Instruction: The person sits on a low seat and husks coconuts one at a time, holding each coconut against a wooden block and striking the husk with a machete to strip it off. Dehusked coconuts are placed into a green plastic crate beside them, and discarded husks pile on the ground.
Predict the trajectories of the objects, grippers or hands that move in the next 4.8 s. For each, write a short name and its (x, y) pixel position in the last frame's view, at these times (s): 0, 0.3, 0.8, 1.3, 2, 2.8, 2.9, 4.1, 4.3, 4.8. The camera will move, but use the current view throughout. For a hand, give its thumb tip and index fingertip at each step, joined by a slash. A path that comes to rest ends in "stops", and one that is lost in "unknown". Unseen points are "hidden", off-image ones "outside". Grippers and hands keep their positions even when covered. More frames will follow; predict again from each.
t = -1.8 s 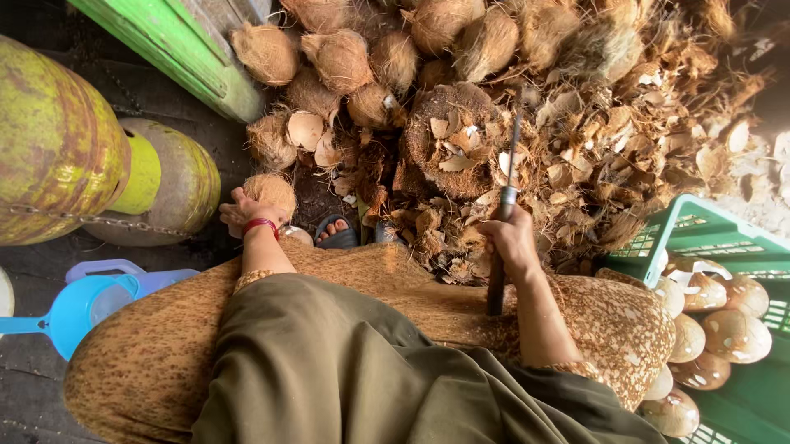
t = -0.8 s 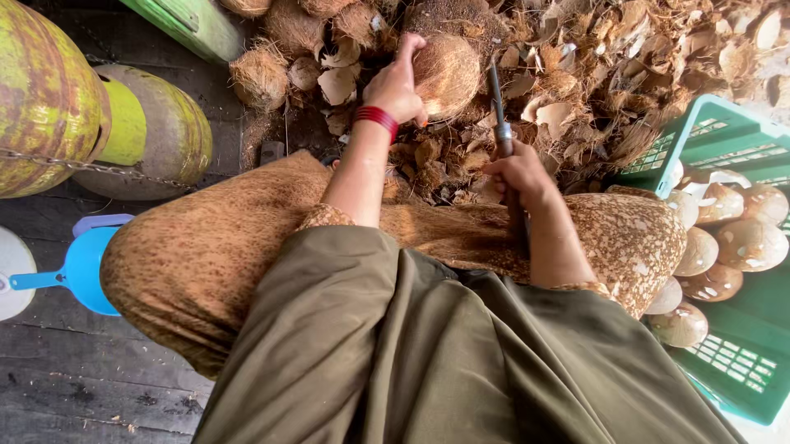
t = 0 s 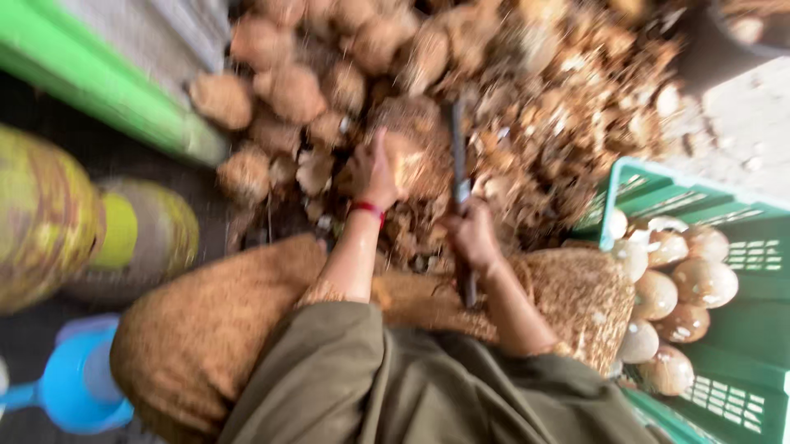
brown coconut: (394, 165) (400, 157) (395, 158) (389, 158) (387, 156) (383, 158) (384, 159) (388, 164) (389, 169) (396, 182)
wooden-handled hatchet-like machete: (462, 197) (458, 188) (463, 170) (463, 170) (463, 170) (463, 170) (463, 170) (444, 222) (445, 222) (501, 185)
clump of coconut husk scraps: hidden hidden (454, 218) (467, 238) (435, 216) hidden hidden hidden hidden hidden
left hand: (406, 191)/(383, 130) (411, 181)/(388, 122) (407, 187)/(379, 132) (404, 191)/(367, 133) (405, 186)/(367, 130) (404, 188)/(367, 132) (404, 187)/(368, 131) (394, 197)/(375, 137) (403, 201)/(377, 142) (405, 214)/(386, 153)
right hand: (447, 221)/(447, 215) (453, 205)/(457, 196) (447, 240)/(447, 214) (468, 223)/(457, 230) (436, 222)/(452, 194) (698, 67)/outside (583, 129)/(634, 70) (433, 244)/(436, 233) (431, 231)/(433, 230) (473, 208)/(482, 206)

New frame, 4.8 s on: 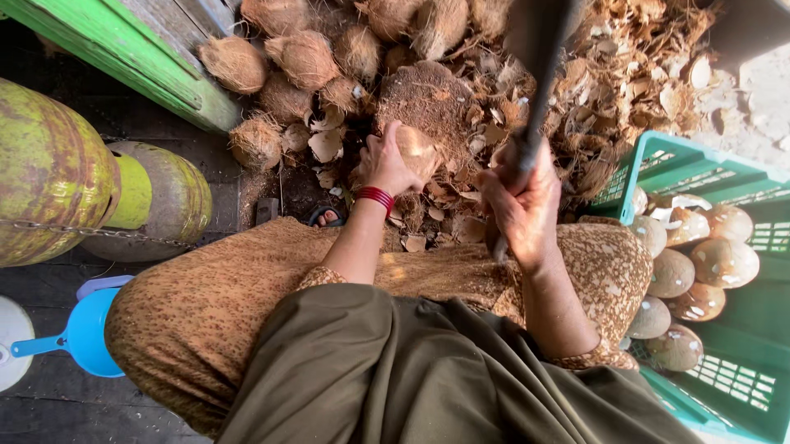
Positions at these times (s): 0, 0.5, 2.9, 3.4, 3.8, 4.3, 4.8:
brown coconut: (407, 155) (398, 156) (404, 144) (408, 136) (399, 136) (396, 146) (407, 148)
wooden-handled hatchet-like machete: (525, 154) (470, 183) (453, 186) (652, 106) (458, 182) (451, 197) (452, 196)
left hand: (416, 189)/(398, 125) (419, 179)/(383, 126) (420, 163)/(395, 118) (419, 131)/(390, 111) (421, 148)/(378, 110) (413, 157)/(373, 121) (419, 176)/(399, 119)
right hand: (491, 181)/(501, 179) (455, 207)/(461, 206) (439, 203)/(441, 201) (513, 150)/(525, 140) (443, 211)/(448, 205) (436, 224)/(440, 216) (440, 217)/(441, 214)

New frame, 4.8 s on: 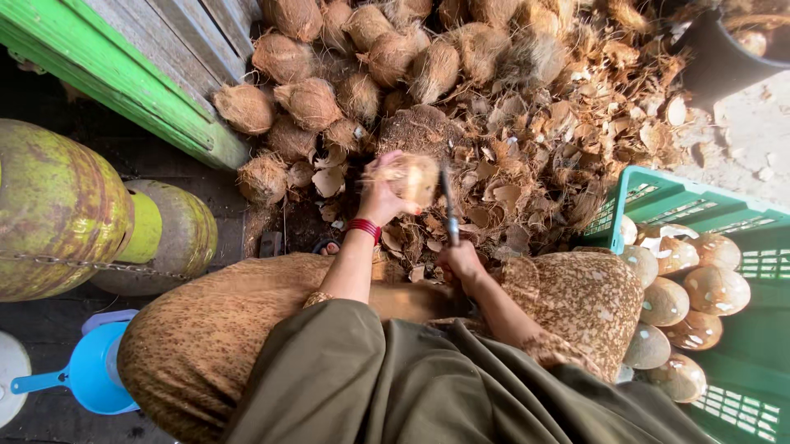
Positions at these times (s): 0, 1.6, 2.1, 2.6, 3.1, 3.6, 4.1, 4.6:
brown coconut: (407, 183) (395, 195) (395, 177) (404, 178) (385, 184) (388, 182) (387, 191) (379, 183)
wooden-handled hatchet-like machete: (452, 227) (532, 157) (462, 206) (456, 211) (453, 214) (517, 180) (459, 205) (440, 221)
left hand: (419, 209)/(400, 156) (409, 205)/(378, 163) (406, 196)/(378, 155) (413, 209)/(396, 151) (405, 200)/(370, 159) (400, 187)/(365, 164) (395, 195)/(361, 176) (366, 186)/(360, 177)
right hand: (441, 248)/(442, 245) (479, 209)/(488, 207) (447, 236)/(452, 232) (446, 234)/(446, 231) (441, 241)/(446, 238) (489, 211)/(495, 207) (443, 236)/(452, 233) (431, 249)/(431, 248)

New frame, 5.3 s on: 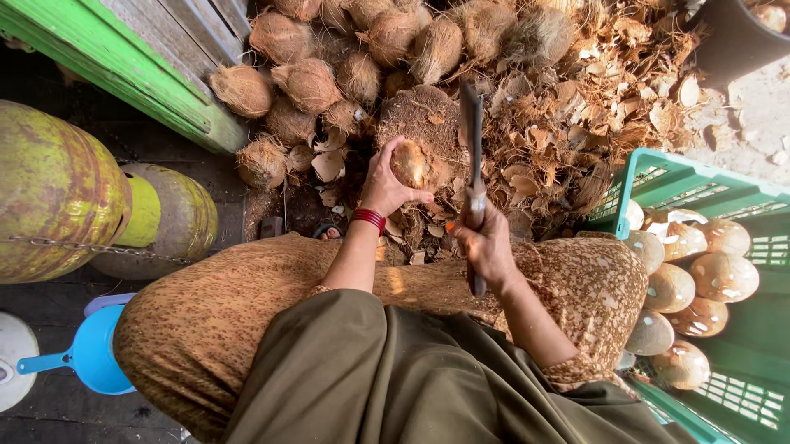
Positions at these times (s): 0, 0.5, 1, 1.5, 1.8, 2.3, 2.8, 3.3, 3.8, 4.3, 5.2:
wooden-handled hatchet-like machete: (475, 192) (501, 192) (480, 193) (461, 208) (503, 193) (505, 177) (459, 192) (461, 194) (461, 199) (454, 208) (463, 192)
left hand: (431, 198)/(402, 138) (425, 203)/(411, 141) (419, 201)/(413, 138) (435, 198)/(414, 137) (422, 199)/(400, 143) (413, 201)/(398, 143) (412, 200)/(400, 144) (411, 200)/(398, 143) (407, 203)/(393, 145) (418, 197)/(397, 141) (412, 199)/(395, 142)
right hand: (452, 224)/(462, 223) (463, 228)/(470, 234) (453, 233)/(457, 231) (448, 239)/(452, 231) (460, 218)/(468, 224) (465, 216)/(473, 214) (441, 230)/(447, 231) (443, 229)/(451, 228) (444, 226)/(450, 221) (443, 229)/(450, 227) (446, 224)/(453, 221)

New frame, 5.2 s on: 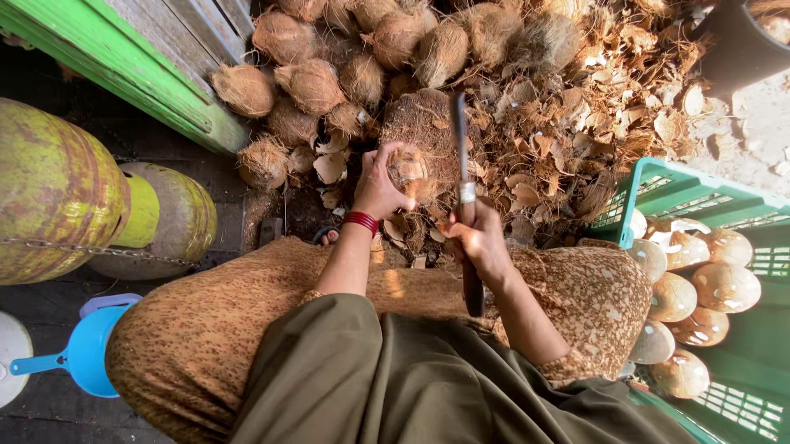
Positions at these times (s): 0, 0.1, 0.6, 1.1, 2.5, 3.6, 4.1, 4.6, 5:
wooden-handled hatchet-like machete: (468, 197) (482, 183) (460, 210) (472, 208) (460, 201) (451, 204) (444, 207) (443, 210) (455, 216)
left hand: (415, 203)/(399, 146) (413, 204)/(395, 144) (422, 201)/(394, 145) (433, 188)/(399, 142) (424, 196)/(394, 147) (410, 200)/(398, 142) (414, 196)/(409, 145) (420, 200)/(395, 146) (414, 206)/(390, 145)
right hand: (450, 229)/(457, 227) (450, 218)/(460, 225) (443, 236)/(450, 232) (445, 231)/(452, 228) (447, 232)/(453, 226) (438, 231)/(447, 226) (427, 236)/(433, 232) (432, 235)/(437, 232) (441, 244)/(448, 239)

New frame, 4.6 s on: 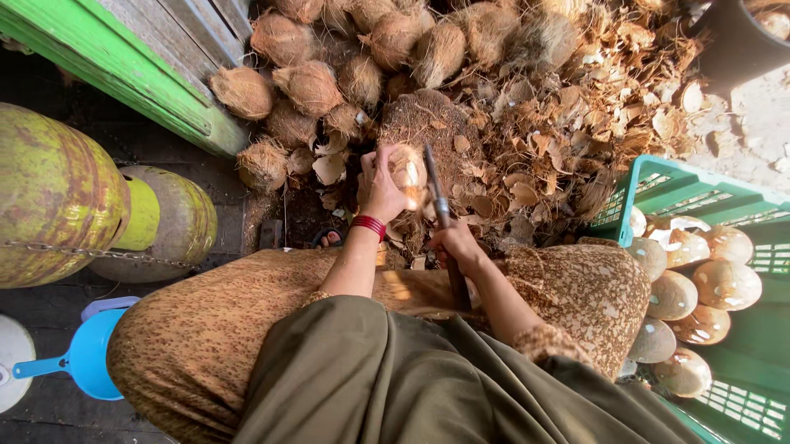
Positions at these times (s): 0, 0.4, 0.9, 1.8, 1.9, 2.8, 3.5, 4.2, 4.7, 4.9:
brown coconut: (400, 175) (403, 174) (409, 170) (395, 171) (400, 171) (406, 174) (415, 177) (420, 175) (403, 182) (413, 183)
wooden-handled hatchet-like machete: (442, 211) (454, 217) (453, 200) (456, 190) (456, 181) (451, 214) (461, 191) (463, 211) (465, 181) (463, 200)
left hand: (419, 201)/(393, 147) (413, 207)/(389, 146) (420, 199)/(394, 144) (415, 206)/(382, 147) (418, 206)/(389, 147) (432, 194)/(382, 157) (423, 210)/(409, 147) (430, 208)/(419, 148) (425, 203)/(385, 155) (431, 215)/(412, 156)
right hand: (431, 235)/(436, 233) (440, 244)/(447, 240) (440, 223)/(448, 219) (442, 227)/(450, 220) (436, 216)/(448, 217) (437, 237)/(444, 233) (455, 224)/(457, 214) (448, 230)/(457, 228) (450, 214)/(460, 212) (451, 224)/(455, 222)

